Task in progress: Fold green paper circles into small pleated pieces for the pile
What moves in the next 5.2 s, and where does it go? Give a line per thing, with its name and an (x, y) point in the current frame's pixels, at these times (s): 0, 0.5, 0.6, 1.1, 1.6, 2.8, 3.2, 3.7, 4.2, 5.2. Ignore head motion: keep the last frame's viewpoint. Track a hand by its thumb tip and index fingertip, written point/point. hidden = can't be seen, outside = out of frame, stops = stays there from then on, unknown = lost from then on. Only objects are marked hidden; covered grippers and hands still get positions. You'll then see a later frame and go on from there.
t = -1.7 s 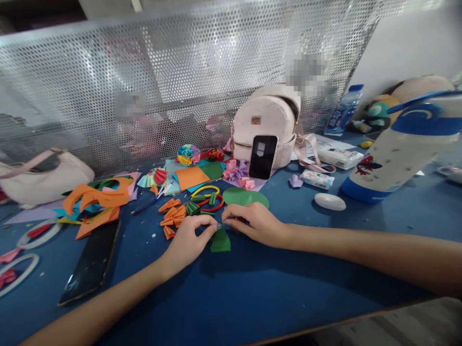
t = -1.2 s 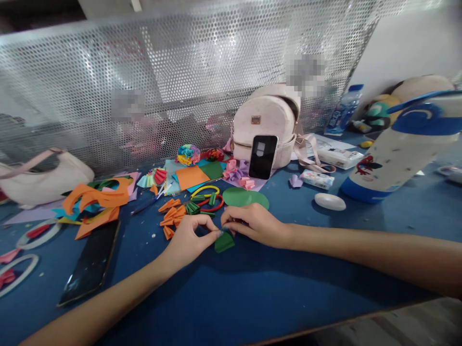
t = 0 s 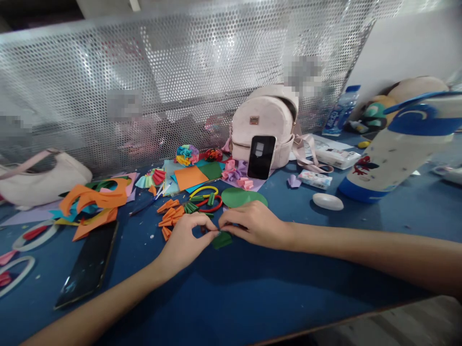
small folded green paper piece: (222, 239) (223, 239) (223, 237) (221, 242) (221, 240) (217, 235) (219, 234) (218, 234) (218, 238) (195, 215)
left hand: (217, 231)/(216, 238) (219, 236)/(217, 238) (219, 234)/(219, 237) (218, 237)/(216, 242) (218, 237)/(216, 240) (211, 234)/(214, 238) (214, 233)/(216, 237) (212, 232)/(213, 241) (217, 242)/(221, 241) (207, 215)/(211, 212)
right hand: (223, 226)/(222, 229) (224, 227)/(224, 233) (225, 225)/(225, 232) (221, 223)/(231, 230) (225, 229)/(224, 235) (222, 230)/(223, 231) (224, 225)/(225, 230) (223, 229)/(225, 232) (222, 234)/(227, 236) (230, 222)/(229, 221)

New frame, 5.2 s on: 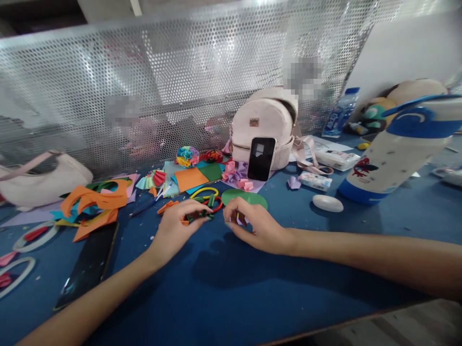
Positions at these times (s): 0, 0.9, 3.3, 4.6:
small folded green paper piece: (195, 216) (181, 191) hidden hidden
green paper circle: (235, 195) (235, 195) (230, 185) (216, 222)
left hand: (207, 217)/(211, 214) (190, 194)/(192, 191) (220, 188)/(229, 186) (216, 223)/(220, 205)
right hand: (230, 223)/(229, 222) (226, 231)/(217, 237) unknown

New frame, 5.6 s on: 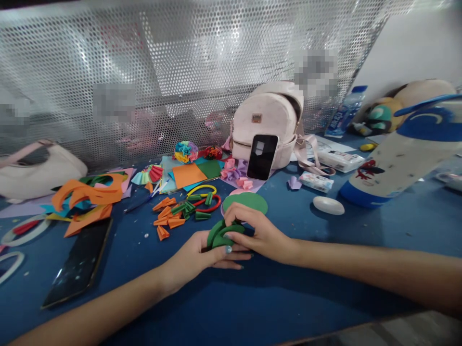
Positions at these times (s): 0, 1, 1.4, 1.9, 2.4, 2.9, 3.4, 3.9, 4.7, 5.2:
left hand: (239, 248)/(248, 242) (227, 240)/(216, 235) (220, 232)/(207, 241) (222, 232)/(218, 220) (224, 236)/(218, 225) (230, 243)/(222, 250) (230, 244)/(223, 251) (223, 233)/(229, 252) (227, 238)/(224, 260) (228, 238)/(225, 260)
right hand: (227, 231)/(233, 232) (228, 242)/(233, 235) (227, 237)/(241, 235) (231, 228)/(233, 223) (232, 226)/(226, 218) (236, 233)/(234, 223) (231, 233)/(251, 258) (230, 231)/(247, 253) (230, 224)/(243, 232) (230, 224)/(243, 230)

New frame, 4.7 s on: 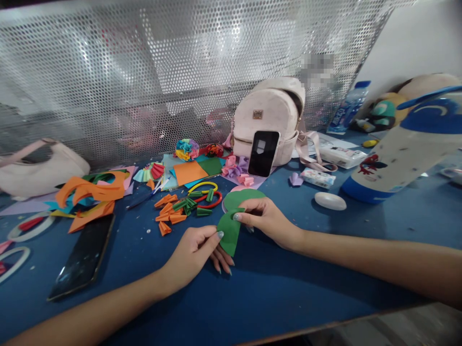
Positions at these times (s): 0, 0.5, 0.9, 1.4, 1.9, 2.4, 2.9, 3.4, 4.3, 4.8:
green paper circle: (229, 232) (229, 233) (229, 225) (230, 218) (227, 218) (227, 218) (228, 224) (226, 229) (230, 239) (226, 244)
left hand: (229, 230)/(226, 252) (229, 230)/(227, 252) (225, 226)/(226, 242) (225, 227)/(231, 239) (232, 237)/(233, 246) (231, 239)/(233, 247) (230, 232)/(230, 249) (228, 231)/(227, 253) (232, 238)/(227, 258) (221, 228)/(214, 257)
right hand: (231, 217)/(245, 226) (231, 216)/(244, 224) (228, 228)/(232, 227) (229, 220)/(229, 221) (226, 223)/(225, 221) (226, 223)/(226, 222) (224, 230)/(226, 228) (234, 212)/(249, 232) (230, 238)/(255, 257) (229, 251)/(247, 278)

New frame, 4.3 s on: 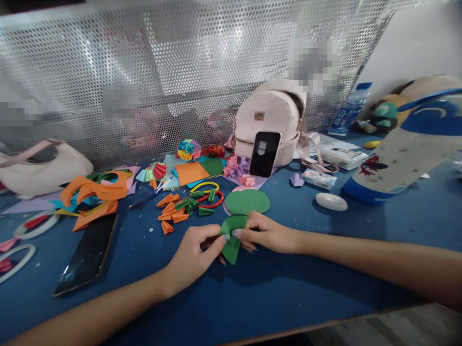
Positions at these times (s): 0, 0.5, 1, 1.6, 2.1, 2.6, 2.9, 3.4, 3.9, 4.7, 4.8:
green paper circle: (232, 237) (228, 242) (221, 234) (220, 228) (229, 267) (222, 222) (224, 221) (224, 229) (227, 237) (223, 239) (223, 239)
left hand: (234, 236)/(229, 255) (223, 226)/(216, 255) (219, 219)/(214, 245) (214, 216)/(213, 239) (224, 242)/(217, 259) (215, 223)/(225, 207) (214, 223)/(224, 211) (217, 227)/(225, 218) (218, 229)/(225, 223) (229, 246)/(227, 234) (228, 246)/(229, 233)
right hand: (232, 236)/(256, 255) (231, 248)/(249, 276) (230, 252)/(237, 274) (228, 251)/(240, 266) (246, 237)/(244, 231) (238, 219)/(244, 222) (238, 218)/(242, 219) (239, 223)/(232, 217) (238, 225)/(235, 223) (237, 225)/(233, 228) (237, 226)/(233, 229)

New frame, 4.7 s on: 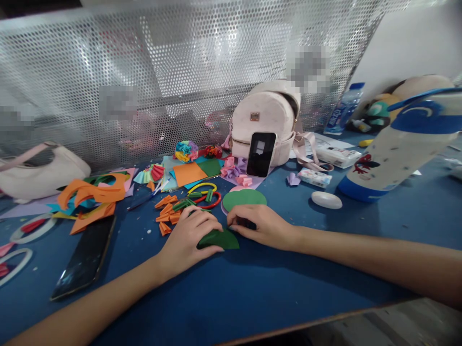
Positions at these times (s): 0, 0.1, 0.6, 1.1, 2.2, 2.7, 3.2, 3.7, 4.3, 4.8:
green paper circle: (219, 239) (219, 239) (220, 237) (222, 240) (217, 224) (218, 225) (218, 224) (218, 224) (220, 227) (229, 220)
left hand: (225, 246)/(223, 234) (225, 246)/(225, 233) (217, 238)/(220, 237) (216, 248)/(221, 249) (213, 246)/(221, 234) (215, 246)/(222, 238) (215, 244)/(222, 236) (215, 245)/(223, 239) (214, 255)/(219, 245) (230, 257)/(236, 231)
right hand: (233, 225)/(230, 228) (233, 226)/(229, 229) (232, 237)/(228, 232) (238, 239)/(239, 243) (227, 228)/(230, 227) (228, 226)/(233, 228) (228, 223)/(231, 227) (227, 224)/(229, 226) (230, 220)/(226, 223) (242, 209)/(232, 206)

